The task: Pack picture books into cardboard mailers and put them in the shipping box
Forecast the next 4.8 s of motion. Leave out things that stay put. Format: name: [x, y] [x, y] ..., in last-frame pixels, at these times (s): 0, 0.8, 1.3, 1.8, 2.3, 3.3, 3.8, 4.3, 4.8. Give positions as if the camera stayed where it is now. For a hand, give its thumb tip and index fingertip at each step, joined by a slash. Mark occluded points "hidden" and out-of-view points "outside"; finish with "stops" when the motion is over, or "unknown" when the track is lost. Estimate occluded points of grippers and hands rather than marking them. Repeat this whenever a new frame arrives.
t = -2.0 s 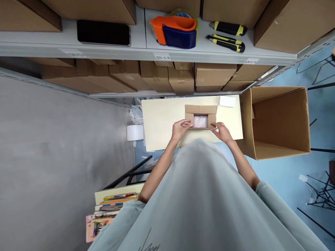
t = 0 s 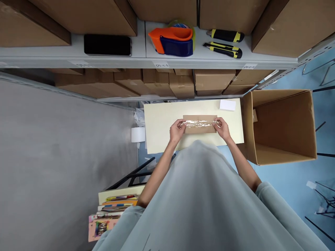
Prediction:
small cardboard mailer box: [200, 124] [194, 127] stops
orange and blue tape dispenser: [173, 40] [173, 40] [173, 40] [173, 40] [172, 41] [194, 136] [192, 142] [192, 143] [189, 142]
left hand: [186, 123]/[185, 122] [181, 128]/[181, 128] [178, 119]/[177, 116] [172, 64]/[167, 53] [167, 64]/[163, 56] [177, 137]/[179, 132] [178, 138]/[180, 136] [179, 139]/[180, 139] [175, 139]/[177, 140]
right hand: [213, 123]/[214, 121] [206, 125]/[207, 124] [206, 118]/[206, 115] [177, 62]/[179, 46] [168, 53]/[178, 39] [192, 146]/[196, 138] [193, 150]/[198, 144] [194, 150]/[199, 144] [192, 150]/[196, 145]

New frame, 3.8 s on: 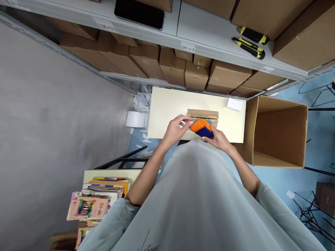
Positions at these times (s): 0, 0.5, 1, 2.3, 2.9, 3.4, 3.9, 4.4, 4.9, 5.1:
small cardboard mailer box: [203, 116] [203, 116] [203, 116] [200, 120] [201, 120] [200, 120] [199, 120] [197, 121] [202, 118] [202, 119]
orange and blue tape dispenser: [203, 129] [202, 130] [199, 128] [208, 117] [210, 117] [230, 117] [241, 118] [227, 120] [232, 111] [229, 92]
left hand: [192, 121]/[192, 121] [193, 122]/[191, 124] [186, 123]/[186, 125] [187, 118]/[184, 116] [204, 127]/[196, 108] [205, 126]/[194, 109] [207, 123]/[194, 109] [206, 125]/[193, 109] [221, 124]/[219, 103] [228, 110]/[234, 87]
right hand: [202, 137]/[206, 133] [202, 138]/[206, 133] [201, 136]/[205, 133] [205, 124]/[211, 123] [205, 124]/[212, 123] [227, 123]/[232, 123] [239, 123]/[242, 124] [226, 125]/[225, 124] [231, 116]/[234, 112] [229, 100]/[228, 95]

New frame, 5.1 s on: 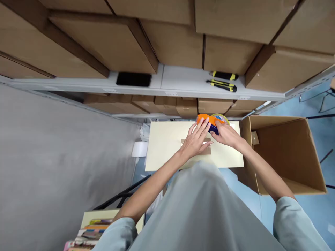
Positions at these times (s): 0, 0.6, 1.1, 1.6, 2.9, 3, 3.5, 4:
orange and blue tape dispenser: [211, 123] [183, 78] stops
left hand: [211, 141]/[211, 122] [182, 93]/[184, 74] [182, 133]/[174, 121] unknown
right hand: [212, 131]/[212, 125] [188, 85]/[187, 78] [207, 123]/[209, 113] [206, 143]/[210, 139] [205, 155]/[210, 143] [210, 150]/[211, 144] unknown

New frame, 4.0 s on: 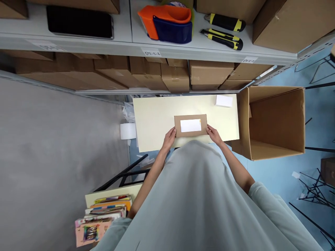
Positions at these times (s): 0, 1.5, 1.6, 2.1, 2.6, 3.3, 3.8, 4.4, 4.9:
white shipping label: hidden [222, 99] [222, 99] [222, 99] [222, 99] [214, 95] [209, 97] [200, 92] [195, 121]
right hand: [206, 127]/[204, 124] [230, 107]/[226, 106] [231, 107]/[227, 107] [232, 105]/[227, 106] [232, 104]/[228, 105] [220, 102]/[220, 102] [215, 105]/[218, 102] [216, 105]/[218, 102] [202, 112]/[201, 112]

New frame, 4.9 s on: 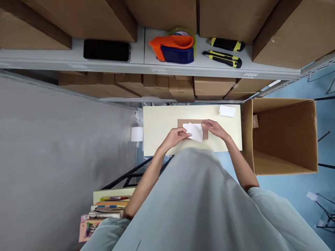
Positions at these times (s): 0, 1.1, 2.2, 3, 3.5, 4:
white shipping label: [195, 132] [189, 152] [184, 143] [173, 130] [167, 134] [159, 135]
label backing paper: hidden hidden hidden [155, 128] [96, 118] [74, 110]
left hand: [193, 135]/[186, 137] [177, 149]/[176, 147] [181, 145]/[182, 145] [144, 133]/[144, 133] [93, 123]/[92, 123] [111, 113]/[104, 108]
right hand: [202, 124]/[203, 123] [188, 149]/[195, 148] [182, 144]/[184, 146] [184, 135]/[186, 136] [170, 135]/[172, 138] [165, 138]/[168, 140]

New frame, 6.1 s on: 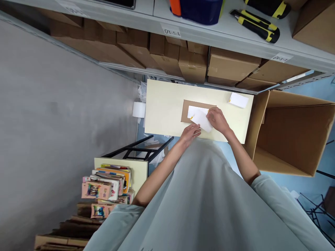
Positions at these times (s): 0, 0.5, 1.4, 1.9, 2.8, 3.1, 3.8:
white shipping label: [202, 120] [198, 114] stops
left hand: [202, 124]/[198, 127] [199, 119]/[197, 121] [197, 118]/[195, 120] [196, 117]/[196, 119] [194, 127]/[196, 115] [197, 128]/[200, 115] [191, 126]/[194, 114]
right hand: [206, 116]/[207, 118] [201, 109]/[201, 110] [199, 108]/[200, 110] [198, 108]/[200, 109] [205, 128]/[203, 119] [200, 125]/[201, 115] [207, 124]/[207, 114]

